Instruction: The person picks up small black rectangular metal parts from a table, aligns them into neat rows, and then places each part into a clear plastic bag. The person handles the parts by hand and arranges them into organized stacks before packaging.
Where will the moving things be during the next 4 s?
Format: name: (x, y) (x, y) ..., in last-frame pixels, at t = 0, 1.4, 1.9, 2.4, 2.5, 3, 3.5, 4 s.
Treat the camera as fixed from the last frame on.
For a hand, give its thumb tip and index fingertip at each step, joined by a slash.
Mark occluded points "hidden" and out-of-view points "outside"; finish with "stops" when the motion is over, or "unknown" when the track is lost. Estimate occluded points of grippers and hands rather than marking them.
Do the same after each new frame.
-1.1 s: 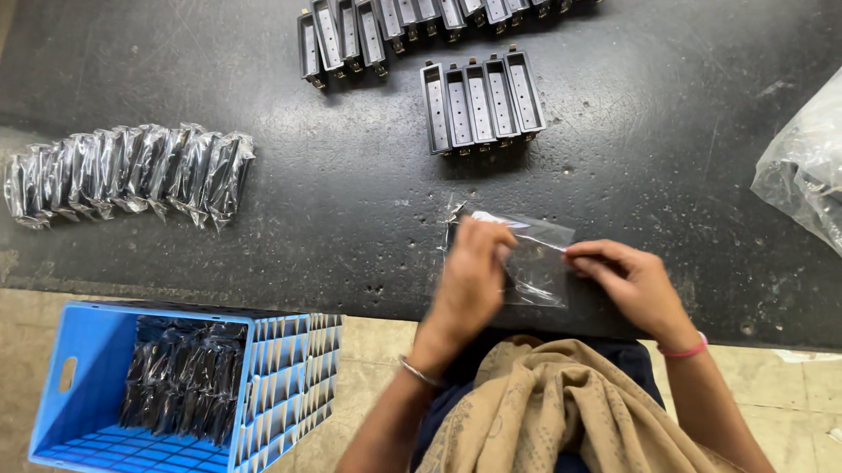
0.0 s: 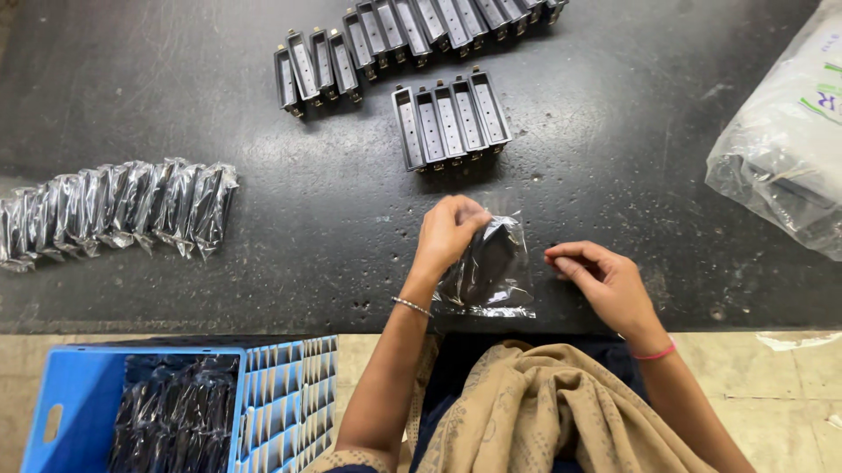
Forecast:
black rectangular part in clear plastic bag: (484, 265) (501, 290) (514, 294) (503, 311) (499, 313) (486, 271) (495, 282) (490, 288)
left hand: (487, 216)/(476, 213) (497, 250)/(486, 249) (500, 288)/(507, 259) (509, 286)/(478, 234) (511, 287)/(492, 235) (485, 271)/(472, 247) (491, 281)/(485, 264) (491, 289)/(483, 270)
right hand: (562, 262)/(551, 252) (515, 283)/(501, 258) (520, 288)/(505, 266) (519, 301)/(499, 275) (515, 303)/(494, 277) (517, 276)/(515, 250) (528, 269)/(514, 251) (509, 287)/(494, 251)

